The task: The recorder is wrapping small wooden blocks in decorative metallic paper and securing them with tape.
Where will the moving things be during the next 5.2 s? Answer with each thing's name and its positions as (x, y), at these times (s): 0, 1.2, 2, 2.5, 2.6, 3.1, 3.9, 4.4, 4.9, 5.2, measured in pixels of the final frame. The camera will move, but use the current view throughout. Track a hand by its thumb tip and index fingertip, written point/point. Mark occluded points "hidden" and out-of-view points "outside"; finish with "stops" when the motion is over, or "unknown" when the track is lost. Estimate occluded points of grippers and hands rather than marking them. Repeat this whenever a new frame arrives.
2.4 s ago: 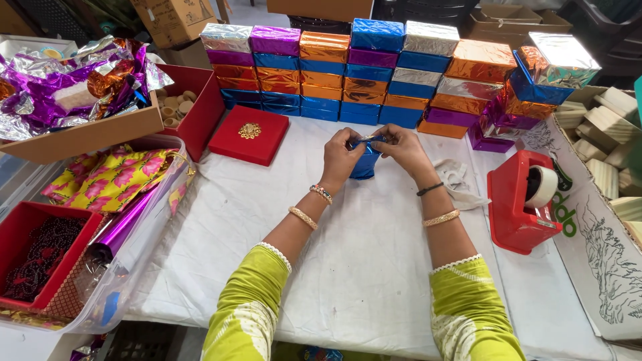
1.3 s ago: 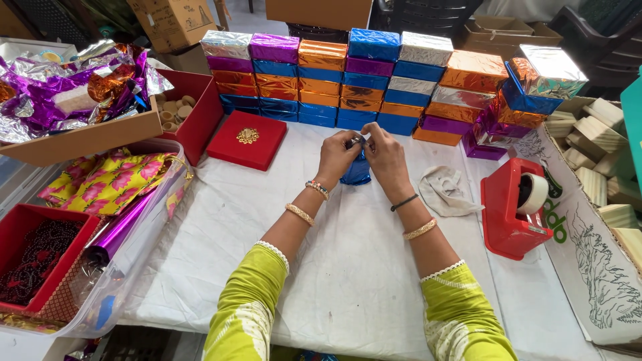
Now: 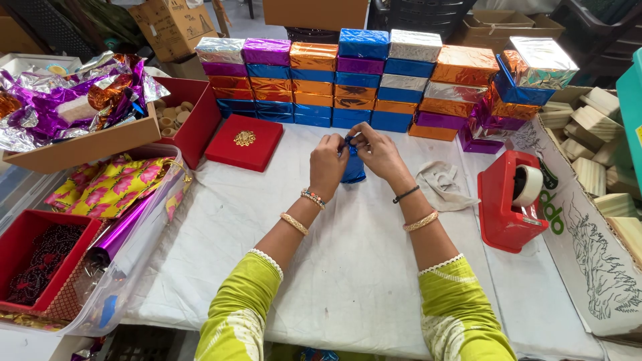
left hand: (346, 145)/(343, 145) (349, 147)/(348, 145) (351, 160)/(358, 148) (353, 162)/(361, 150) (354, 162)/(362, 150) (354, 162)/(361, 148) (354, 155)/(355, 142) (355, 157)/(357, 142) (356, 156)/(347, 143) (357, 156)/(354, 144)
right hand: (361, 148)/(353, 134) (359, 145)/(356, 133) (367, 139)/(361, 130) (362, 141)/(357, 133) (362, 140)/(357, 134) (363, 142)/(359, 135) (362, 157)/(361, 146) (363, 156)/(361, 146) (365, 144)/(360, 135) (363, 139)/(361, 135)

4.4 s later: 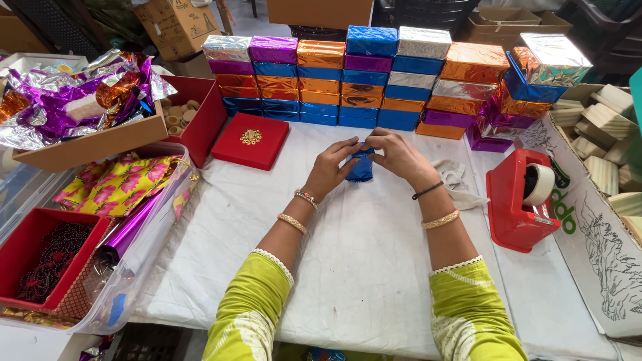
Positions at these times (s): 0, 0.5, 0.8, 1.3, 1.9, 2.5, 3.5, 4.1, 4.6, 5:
right hand: (367, 159)/(365, 149) (369, 147)/(363, 138) (367, 142)/(365, 138) (368, 145)/(362, 138) (367, 140)/(367, 136) (370, 143)/(368, 141) (368, 157)/(369, 138) (369, 158)/(370, 147) (387, 153)/(391, 141) (559, 187)/(569, 188)

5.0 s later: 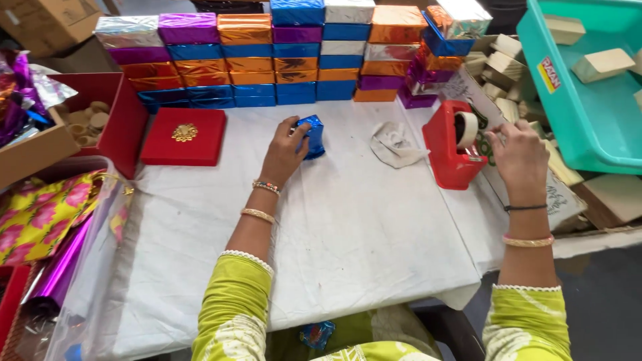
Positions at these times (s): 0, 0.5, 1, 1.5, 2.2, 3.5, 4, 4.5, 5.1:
piece of clear tape: hidden (471, 149) (484, 148) (480, 158) (483, 169) (317, 120) (315, 121) hidden hidden
right hand: (484, 134)/(490, 133) (478, 153)/(485, 154) (491, 149)/(491, 150) (483, 160)/(487, 159) (481, 170)/(483, 172) (320, 115)/(323, 114) (315, 121)/(319, 120) (319, 120)/(323, 112) (321, 123)/(313, 116)

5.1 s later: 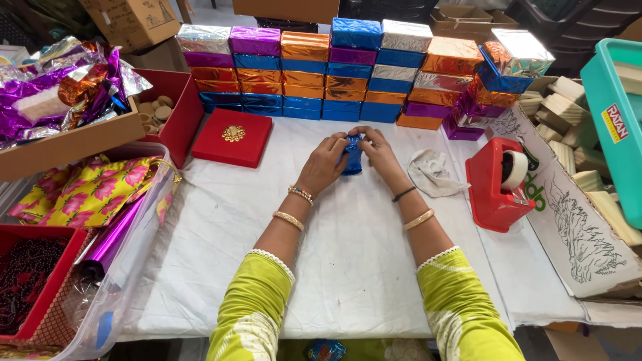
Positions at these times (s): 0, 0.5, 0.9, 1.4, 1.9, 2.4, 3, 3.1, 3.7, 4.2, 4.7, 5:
block wrapped in blue foil: (351, 154) (345, 149) (347, 138) (353, 152) (343, 155) (346, 156) (346, 155) (345, 155) (345, 156) (344, 156) stops
left hand: (348, 154)/(347, 141) (342, 145)/(333, 125) (331, 141)/(323, 125) (347, 156)/(342, 137) (344, 149)/(339, 138) (345, 156)/(343, 142) (347, 152)/(342, 142) (346, 151)/(341, 141) (345, 151)/(341, 141) (342, 146)/(338, 141) (334, 142)/(335, 138) (327, 138)/(329, 135)
right hand: (361, 141)/(354, 133) (376, 137)/(366, 135) (354, 148)/(366, 122) (356, 153)/(364, 123) (353, 155)/(356, 128) (357, 139)/(355, 132) (363, 130)/(363, 124) (360, 133)/(364, 129) (353, 147)/(364, 140) (352, 141)/(359, 130) (337, 157)/(344, 151) (336, 162)/(340, 147)

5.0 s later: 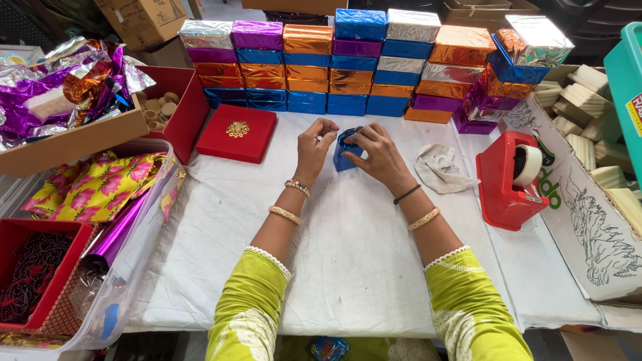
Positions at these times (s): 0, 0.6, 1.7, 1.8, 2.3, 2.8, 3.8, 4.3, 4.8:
left hand: (334, 133)/(336, 130) (336, 130)/(328, 136) (345, 142)/(341, 129) (344, 141)/(340, 130) (328, 136)/(329, 129) (331, 134)/(344, 128) (345, 141)/(337, 143) (338, 134)/(335, 136) (342, 123)/(338, 124)
right hand: (344, 157)/(347, 141) (344, 155)/(346, 140) (350, 143)/(349, 138) (349, 143)/(350, 135) (351, 143)/(354, 136) (349, 146)/(349, 136) (354, 141)/(350, 135) stops

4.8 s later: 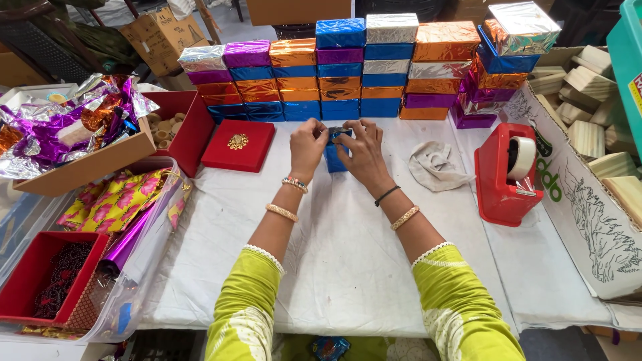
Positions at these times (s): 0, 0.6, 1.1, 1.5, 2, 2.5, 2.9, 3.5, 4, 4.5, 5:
left hand: (327, 129)/(323, 130) (316, 106)/(310, 107) (329, 144)/(325, 145) (328, 138)/(326, 140) (333, 141)/(332, 140) (335, 151)/(336, 147) (340, 147)/(334, 147) (342, 147)/(338, 142) (343, 145)/(340, 140) (342, 145)/(336, 130) (343, 146)/(342, 133)
right hand: (339, 148)/(336, 143) (338, 148)/(336, 144) (338, 148)/(338, 144) (339, 148)/(338, 143) (345, 140)/(345, 130) (349, 138)/(357, 123) (351, 137)/(354, 126) (350, 137)/(351, 124) (347, 139)/(351, 126) (343, 142)/(344, 130) (344, 142)/(345, 130)

